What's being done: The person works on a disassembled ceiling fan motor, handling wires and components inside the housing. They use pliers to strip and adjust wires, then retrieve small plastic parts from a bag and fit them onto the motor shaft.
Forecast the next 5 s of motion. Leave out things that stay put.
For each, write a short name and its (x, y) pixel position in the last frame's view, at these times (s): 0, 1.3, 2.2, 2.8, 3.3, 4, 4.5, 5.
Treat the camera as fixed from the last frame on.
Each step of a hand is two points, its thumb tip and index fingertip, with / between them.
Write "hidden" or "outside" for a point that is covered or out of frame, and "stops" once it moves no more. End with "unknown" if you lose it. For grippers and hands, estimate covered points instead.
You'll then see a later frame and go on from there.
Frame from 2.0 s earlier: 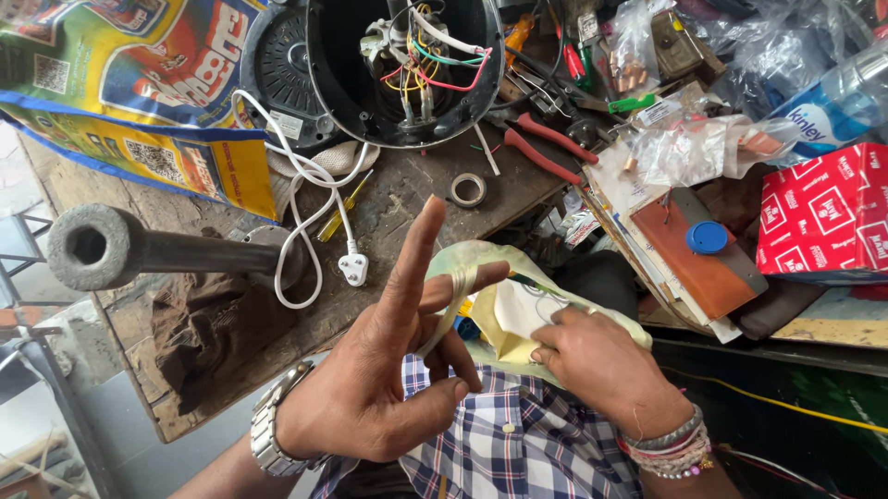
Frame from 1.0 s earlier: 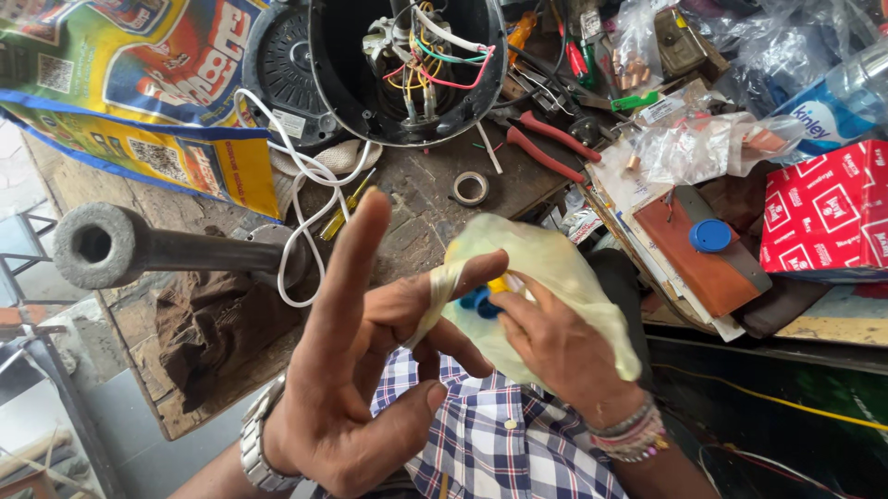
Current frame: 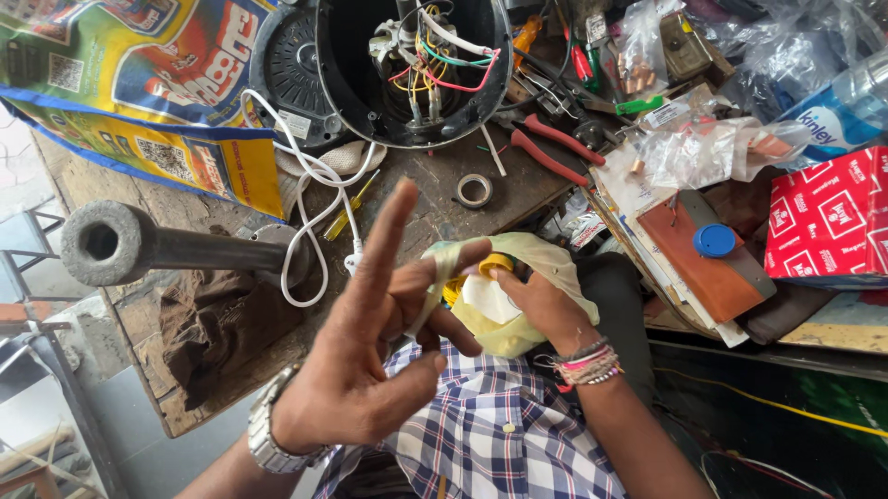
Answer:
yellow plastic bag of parts: (511, 291) (523, 276) (784, 57) (727, 83) stops
black motor housing with wires: (413, 51) (413, 51) (413, 51) (413, 51) outside outside outside outside
pink plastic knob: hidden hidden (833, 76) (478, 191) (460, 140) (445, 109) (440, 102) (441, 103)
left hand: (426, 363)/(396, 187) (445, 368)/(451, 181) (846, 185)/outside (388, 166)/(463, 97) (401, 114)/(446, 64) (401, 73)/(438, 5) (398, 84)/(436, 9) (408, 97)/(445, 37)
right hand: (492, 270)/(500, 251) (488, 268)/(491, 261) (843, 66)/(877, 42) (494, 193)/(491, 192) (481, 145)/(469, 117) (464, 120)/(449, 93) (470, 101)/(436, 99) (472, 95)/(437, 103)

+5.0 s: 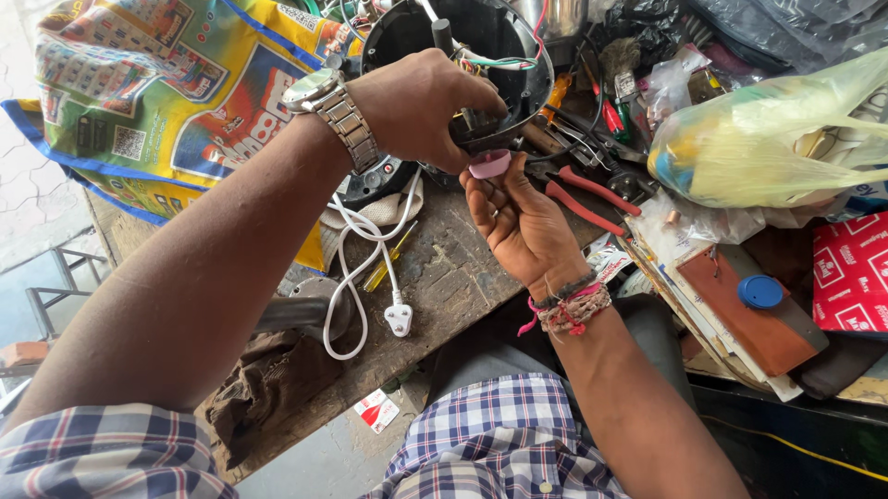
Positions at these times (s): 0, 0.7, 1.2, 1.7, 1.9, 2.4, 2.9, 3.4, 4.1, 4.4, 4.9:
yellow plastic bag of parts: (766, 141) (766, 141) (766, 141) (766, 141) (766, 141) (766, 141) (766, 141) (766, 141) (766, 141) (766, 141) (778, 121)
black motor housing with wires: (458, 62) (469, 88) (462, 101) (456, 102) (455, 103) (457, 103) (456, 102) (456, 103) (466, 98) (488, 94) (470, 94)
pink plastic knob: (490, 165) (488, 199) (482, 226) (480, 215) (479, 214) (480, 216) (479, 210) (480, 214) (582, 236) (558, 221) (551, 224)
left hand: (463, 164)/(500, 110) (457, 215)/(507, 149) (455, 229)/(509, 152) (448, 227)/(500, 157) (448, 228)/(501, 159) (447, 231)/(498, 162) (447, 228)/(499, 163) (447, 231)/(498, 165) (463, 224)/(500, 149) (519, 182)/(489, 136) (525, 145)/(482, 130)
right hand: (521, 158)/(486, 164) (515, 198)/(494, 191) (495, 228)/(482, 217) (497, 221)/(481, 206) (498, 220)/(481, 209) (494, 221)/(483, 201) (490, 216)/(482, 199) (490, 222)/(480, 208) (572, 250)/(590, 218) (566, 234)/(574, 212) (770, 160)/(762, 151)

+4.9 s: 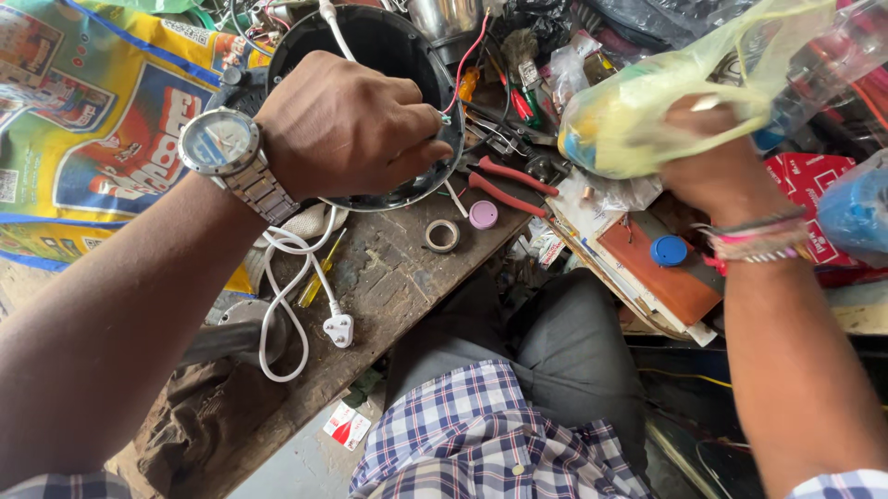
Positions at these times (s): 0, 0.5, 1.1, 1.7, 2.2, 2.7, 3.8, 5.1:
yellow plastic bag of parts: (669, 104) (684, 115) (677, 104) (680, 103) (679, 106) (681, 101) (684, 119) (672, 132)
left hand: (441, 148)/(398, 138) (436, 143)/(388, 138) (437, 146)/(391, 136) (439, 147)/(396, 138) (437, 148)/(399, 136) (434, 144)/(395, 132) (425, 153)/(393, 133) (386, 213)/(410, 156)
right hand: (666, 139)/(659, 132) (642, 124)/(642, 98) (611, 123)/(622, 87) (614, 113)/(621, 109) (619, 108)/(624, 93) (618, 115)/(618, 102) (685, 83)/(695, 66) (471, 252)/(444, 226)

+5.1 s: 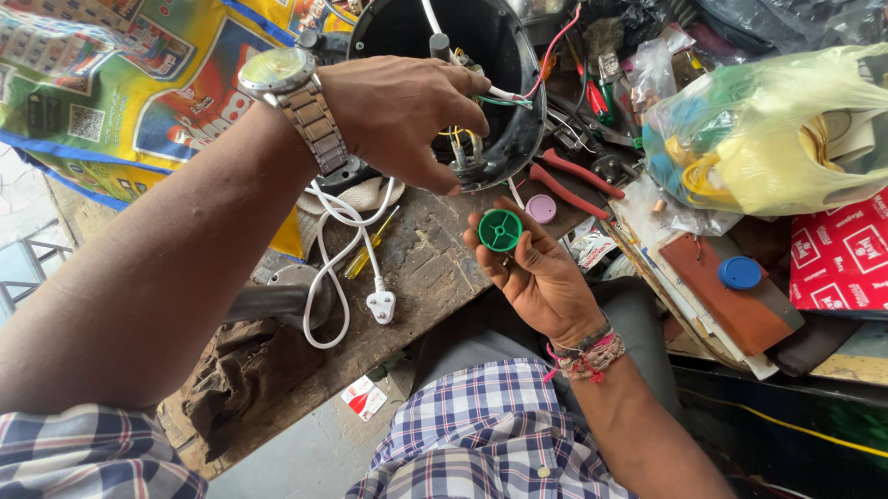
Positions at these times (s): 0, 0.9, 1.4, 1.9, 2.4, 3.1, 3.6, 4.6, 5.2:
yellow plastic bag of parts: (763, 134) (763, 134) (763, 134) (763, 134) (763, 134) (763, 134) (763, 134) (763, 134) (784, 118)
green plastic knob: (499, 230) (480, 205) (469, 202) (472, 198) (471, 194) hidden hidden hidden hidden
left hand: (445, 185)/(476, 130) (426, 207)/(479, 130) (430, 211)/(493, 122) (431, 208)/(489, 155) (437, 207)/(484, 180) (429, 202)/(504, 130) (427, 202)/(501, 125) stops
right hand: (525, 237)/(498, 207) (501, 217)/(489, 190) (498, 192)/(464, 192) (506, 185)/(465, 189) (500, 190)/(468, 186) (815, 117)/(830, 92) (584, 237)/(593, 219) (868, 155)/(875, 148) (795, 179)/(778, 150)

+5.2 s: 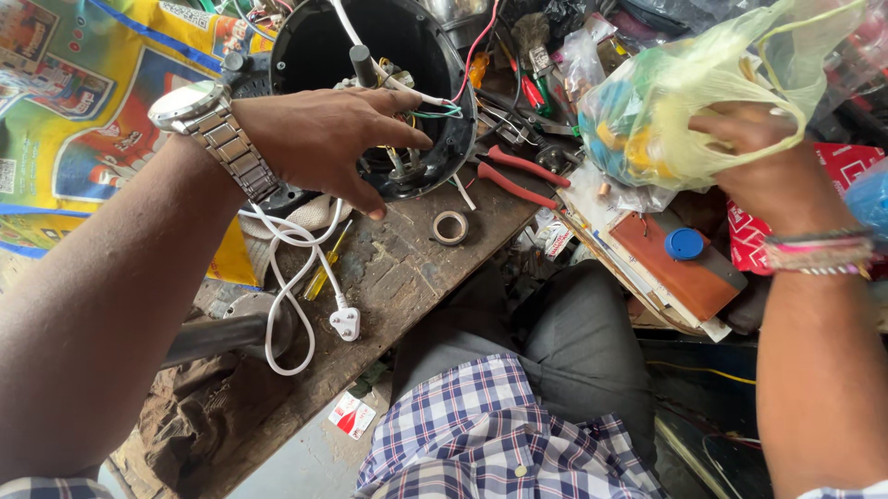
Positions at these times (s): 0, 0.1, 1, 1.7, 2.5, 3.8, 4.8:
yellow plastic bag of parts: (701, 104) (699, 103) (676, 98) (564, 285) (504, 354) (454, 324) (428, 338)
black motor housing with wires: (373, 93) (375, 93) (379, 99) (391, 111) (391, 111) (391, 111) (378, 98)
left hand: (377, 216)/(434, 134) (376, 217)/(431, 134) (436, 115)/(420, 77) (426, 267)/(397, 159) (431, 427)/(374, 255) (391, 355)/(428, 309) (398, 171)/(398, 154)
right hand: (726, 157)/(707, 132) (758, 156)/(737, 132) (796, 15)/(796, 24) (650, 255)/(669, 247) (492, 378)/(478, 337) (449, 298)/(444, 284) (486, 209)/(469, 191)

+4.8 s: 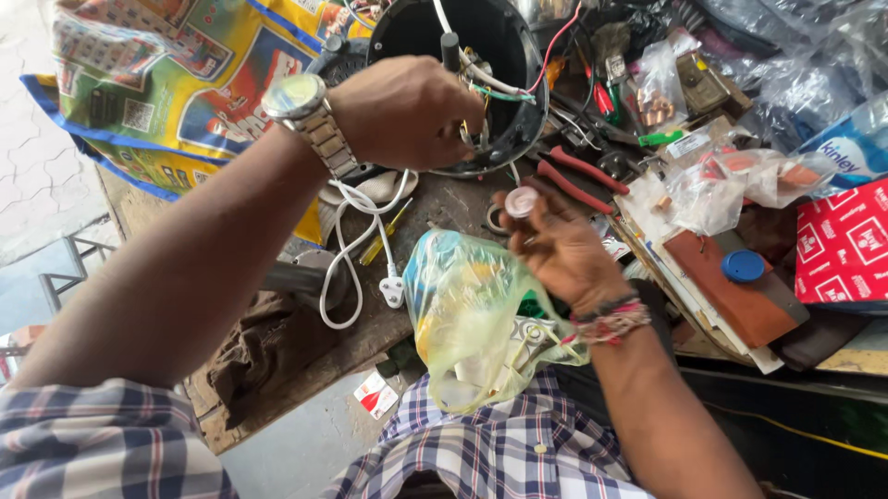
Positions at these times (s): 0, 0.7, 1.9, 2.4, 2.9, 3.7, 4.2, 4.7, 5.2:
dark knob with white socket: (520, 202) (496, 190) (486, 186) stops
left hand: (465, 147)/(468, 131) (467, 176)/(482, 144) (450, 188)/(496, 145) (453, 188)/(491, 151) (452, 189)/(486, 154) (447, 185)/(487, 143) (447, 187)/(486, 137) (446, 185)/(486, 140) (453, 186)/(491, 133)
right hand: (541, 201)/(527, 181) (521, 178)/(489, 186) (505, 182)/(479, 200) (497, 181)/(482, 201) (494, 189)/(479, 199) (471, 206)/(479, 203) (472, 194)/(487, 206) (470, 191)/(485, 203) (472, 198)/(483, 190)

